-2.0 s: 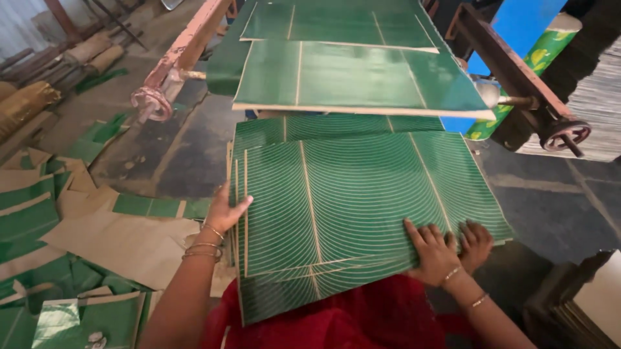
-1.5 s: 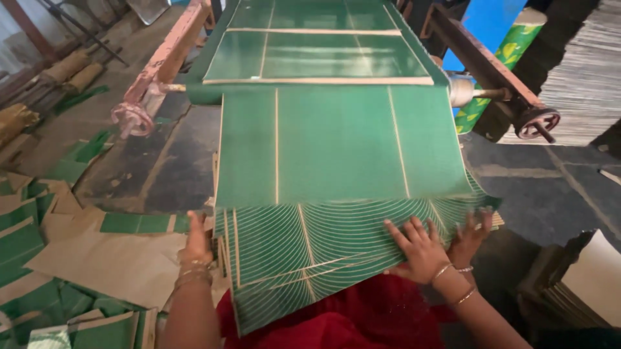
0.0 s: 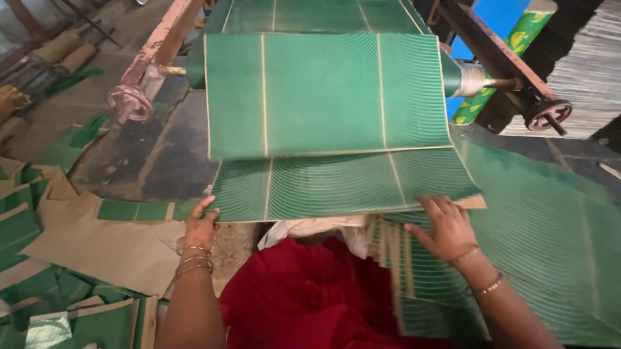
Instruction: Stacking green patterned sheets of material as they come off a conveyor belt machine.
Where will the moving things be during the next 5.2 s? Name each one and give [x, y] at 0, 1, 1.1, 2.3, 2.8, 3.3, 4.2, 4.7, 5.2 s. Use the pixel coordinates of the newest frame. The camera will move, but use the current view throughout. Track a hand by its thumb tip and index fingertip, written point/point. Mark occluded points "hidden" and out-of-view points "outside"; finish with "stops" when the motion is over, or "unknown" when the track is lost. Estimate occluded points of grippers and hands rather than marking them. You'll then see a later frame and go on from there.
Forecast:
stack of green patterned sheets: [529, 247] outside stops
stack of green patterned sheets: [340, 184] [342, 188] [342, 196] [344, 186] [337, 178] [333, 194] [331, 187] [308, 178] [318, 193]
left hand: [217, 210]/[214, 198] [224, 207]/[216, 206] [220, 206]/[214, 209] [210, 202]/[209, 198] [200, 203]/[197, 195] [202, 209]/[199, 202] [196, 212]/[194, 209] unknown
right hand: [407, 226]/[421, 195] [475, 212]/[474, 214] [481, 209]/[480, 214] [511, 206]/[485, 209] [484, 205]/[482, 203] [481, 203]/[476, 202] [475, 211]/[473, 204] [478, 206]/[470, 203] [470, 213]/[471, 206]

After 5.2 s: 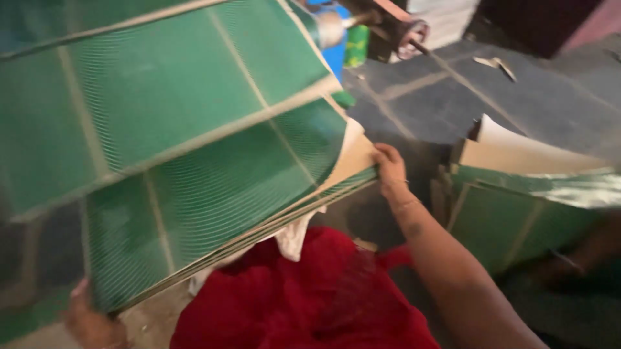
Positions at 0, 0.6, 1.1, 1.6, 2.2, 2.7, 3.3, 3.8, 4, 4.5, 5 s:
stack of green patterned sheets: [223, 199] [235, 178] [243, 182] [232, 172] [241, 191] [232, 171] [238, 186] [232, 178] [234, 175] [238, 190] [234, 177]
left hand: [89, 311]/[86, 304] [95, 278]/[85, 274] [102, 265]/[98, 263] [97, 269]/[83, 266] [98, 268]/[88, 266] [99, 269]/[88, 264] [96, 271]/[92, 267] [94, 272]/[84, 269] [101, 270]/[93, 269] [95, 273]/[88, 271] [100, 271]/[89, 266]
right hand: [376, 153]/[375, 145] [382, 139]/[381, 136] [382, 137]/[380, 139] [380, 138]/[377, 136] [384, 133]/[377, 135] [378, 137]/[375, 132] [390, 130]/[376, 135] [382, 138]/[381, 135] [382, 142]/[379, 140] stops

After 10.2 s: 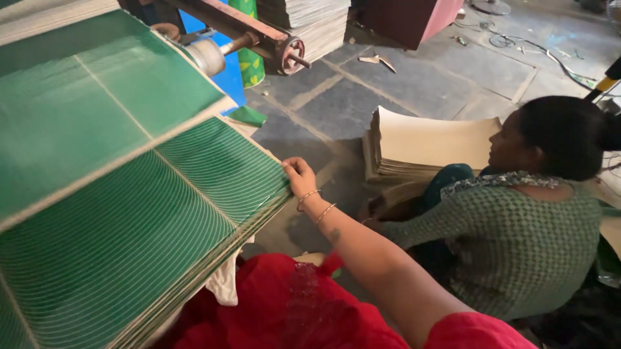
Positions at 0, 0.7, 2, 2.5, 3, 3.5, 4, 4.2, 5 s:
stack of green patterned sheets: [131, 242] [142, 251] [175, 249] [174, 245] [162, 244] [149, 251] [146, 252] [151, 256] [155, 242]
green patterned sheet: hidden outside [55, 169] [87, 197] [133, 234] hidden hidden hidden hidden
right hand: [285, 165]/[284, 164] [291, 163]/[287, 156] [294, 163]/[294, 157] [290, 160]/[289, 156] [292, 153]/[289, 154] [296, 153]/[295, 155] [287, 154]/[282, 157] [290, 152]/[285, 154] [291, 154]/[293, 154]

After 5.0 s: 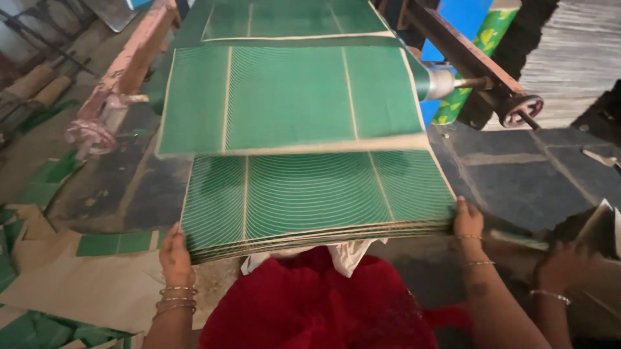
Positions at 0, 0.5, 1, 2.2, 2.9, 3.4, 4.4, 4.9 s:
stack of green patterned sheets: [315, 197] [305, 186] [312, 184] [310, 189] [309, 179] [312, 195] [319, 195] [323, 234]
left hand: [179, 232]/[178, 224] [158, 233]/[147, 224] [184, 228]/[180, 220] [175, 228]/[174, 219] [173, 226]/[170, 215] [182, 226]/[175, 218] [192, 222]/[171, 212] [176, 218]/[166, 207]
right hand: [460, 198]/[461, 199] [457, 193]/[457, 192] [481, 192]/[466, 192] [461, 191]/[459, 195] [457, 195]/[458, 191] [457, 196]/[454, 192] [466, 193]/[478, 185] [468, 187]/[467, 184]

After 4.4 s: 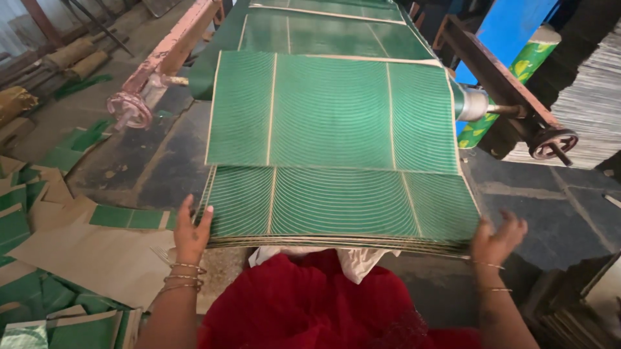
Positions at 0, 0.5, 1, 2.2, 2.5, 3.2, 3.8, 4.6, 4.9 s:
stack of green patterned sheets: [338, 202] outside stops
stack of green patterned sheets: hidden [330, 176] [341, 196] [342, 209] [341, 185] [335, 229] [334, 201] [335, 217] [337, 216]
left hand: [212, 209]/[193, 197] [199, 204]/[190, 191] [207, 212]/[201, 196] [198, 215]/[195, 200] [205, 217]/[203, 206] [200, 220]/[199, 217] [205, 224]/[205, 217] [205, 214]/[201, 211] [210, 214]/[202, 212]
right hand: [485, 220]/[498, 214] [487, 215]/[486, 212] [500, 209]/[499, 199] [499, 196]/[492, 193] [492, 198]/[490, 194] [500, 236]/[475, 235] [494, 229]/[480, 225] [480, 232]/[471, 229] [483, 230]/[475, 227]

